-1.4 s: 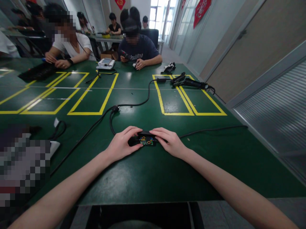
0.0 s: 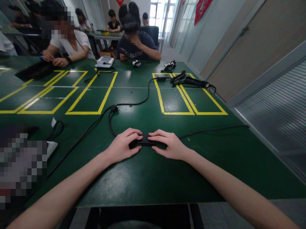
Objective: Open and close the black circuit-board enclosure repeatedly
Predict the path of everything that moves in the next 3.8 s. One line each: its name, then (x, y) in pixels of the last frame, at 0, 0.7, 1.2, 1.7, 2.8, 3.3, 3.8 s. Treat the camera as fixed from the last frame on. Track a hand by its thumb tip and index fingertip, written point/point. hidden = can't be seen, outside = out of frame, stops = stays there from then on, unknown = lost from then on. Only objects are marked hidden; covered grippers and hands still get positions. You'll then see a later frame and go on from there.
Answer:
black enclosure lid: (146, 139) (146, 137) (149, 138) (149, 138) (149, 138) (150, 136) (153, 135)
black enclosure base: (146, 144) (146, 142) (148, 143) (149, 143) (149, 142) (150, 141) (153, 140)
left hand: (139, 146)/(142, 142) (139, 142)/(144, 135) (146, 145)/(144, 138) (147, 143)/(150, 134) (145, 142)/(151, 130) (141, 139)/(149, 130) (141, 134)/(153, 124)
right hand: (153, 147)/(147, 141) (151, 145)/(146, 134) (150, 145)/(149, 138) (150, 145)/(148, 138) (146, 146)/(147, 137) (148, 145)/(146, 135) (156, 133)/(156, 129)

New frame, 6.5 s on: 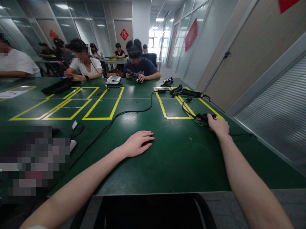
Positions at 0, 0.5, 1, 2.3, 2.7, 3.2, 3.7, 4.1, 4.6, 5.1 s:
black enclosure lid: (205, 118) (205, 116) (196, 118) (157, 138) (153, 136) (153, 136) (150, 135) stops
black enclosure base: (202, 121) (200, 119) (192, 120) (154, 148) (152, 151) stops
circuit board with black power cord: (207, 119) (211, 116) (200, 119) (153, 142) (153, 143) (151, 144) (151, 142) (150, 142) (151, 142) (149, 140)
left hand: (151, 144)/(155, 140) (151, 144)/(155, 141) (151, 144)/(156, 140) (153, 154)/(158, 132) (153, 153)/(157, 136) (155, 153)/(154, 141) (148, 138)/(146, 136) (144, 135)/(137, 141) (144, 134)/(137, 143) (143, 131)/(136, 140)
right hand: (207, 114)/(207, 122) (204, 114)/(212, 115) (194, 118)/(198, 118) (155, 146)/(151, 140) (160, 146)/(164, 144) (156, 145)/(161, 146) (155, 143)/(161, 143) (155, 144)/(162, 144) (155, 148)/(155, 139) (153, 141)/(155, 136)

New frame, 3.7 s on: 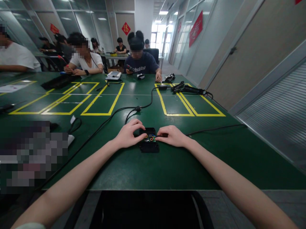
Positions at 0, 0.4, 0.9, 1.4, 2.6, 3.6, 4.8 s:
left hand: (146, 134)/(145, 132) (143, 132)/(135, 138) (142, 130)/(135, 140) (142, 127)/(134, 137) (141, 135)/(133, 143) (142, 137)/(134, 145) (151, 153)/(151, 125)
right hand: (153, 139)/(159, 140) (154, 140)/(161, 141) (154, 145)/(154, 136) (151, 138)/(154, 132) (153, 136)/(160, 143) (152, 140)/(160, 146) (152, 138)/(151, 131)

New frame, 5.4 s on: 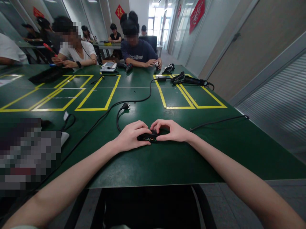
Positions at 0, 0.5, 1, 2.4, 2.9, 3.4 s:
black enclosure lid: (149, 135) (148, 135) (152, 137) hidden hidden (155, 138)
black enclosure base: (149, 141) (148, 139) (152, 140) hidden hidden (155, 141)
left hand: (151, 143)/(151, 135) (149, 143)/(147, 136) (150, 133)/(148, 137) unknown
right hand: (155, 139)/(159, 135) (155, 141)/(158, 138) (155, 135)/(158, 139) (126, 138)/(121, 131) (127, 141)/(135, 138) (140, 120)/(137, 122)

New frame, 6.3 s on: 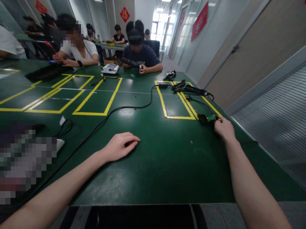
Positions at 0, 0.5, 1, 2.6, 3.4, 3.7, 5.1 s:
black enclosure lid: (203, 118) (203, 118) (203, 118) (198, 117) (152, 142) (148, 152) (157, 146)
black enclosure base: (204, 122) (204, 122) (204, 122) (198, 120) (149, 156) (146, 152) (146, 152)
circuit board with black power cord: (211, 118) (211, 118) (211, 117) (204, 117) (155, 152) (149, 164) (147, 150)
left hand: (136, 143)/(140, 143) (136, 142)/(140, 144) (136, 143)/(139, 144) (137, 143)/(139, 146) (140, 148)/(144, 141) (143, 162)/(141, 156) (138, 148)/(133, 150)
right hand: (215, 120)/(214, 117) (215, 116)/(215, 119) (207, 118)/(213, 117) (199, 120)/(201, 120) (155, 155)/(152, 153) (152, 168)/(146, 163) (158, 159)/(152, 145)

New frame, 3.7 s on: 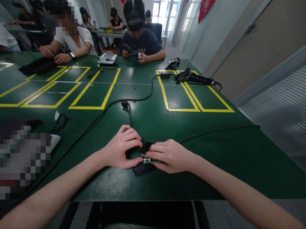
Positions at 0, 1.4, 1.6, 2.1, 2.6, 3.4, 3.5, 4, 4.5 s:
black enclosure lid: (147, 147) (156, 140) (155, 137) (140, 132) (141, 128) stops
circuit board with black power cord: (149, 159) (146, 145) (146, 146) (146, 144) (143, 139) (144, 136) (144, 136) (145, 142) (145, 145)
left hand: (141, 157)/(140, 151) (137, 144)/(132, 146) (137, 144)/(133, 145) (137, 142)/(136, 143) (135, 139)/(135, 139) (134, 138)/(136, 136) (134, 137)/(135, 135) (134, 139)/(134, 143) (133, 145)/(134, 145)
right hand: (151, 163)/(146, 158) (158, 154)/(152, 140) (160, 146)/(157, 139) (154, 154)/(145, 134) (153, 157)/(147, 142) (159, 138)/(160, 138) (160, 136)/(160, 137) (160, 139)/(165, 142) (159, 142)/(162, 144)

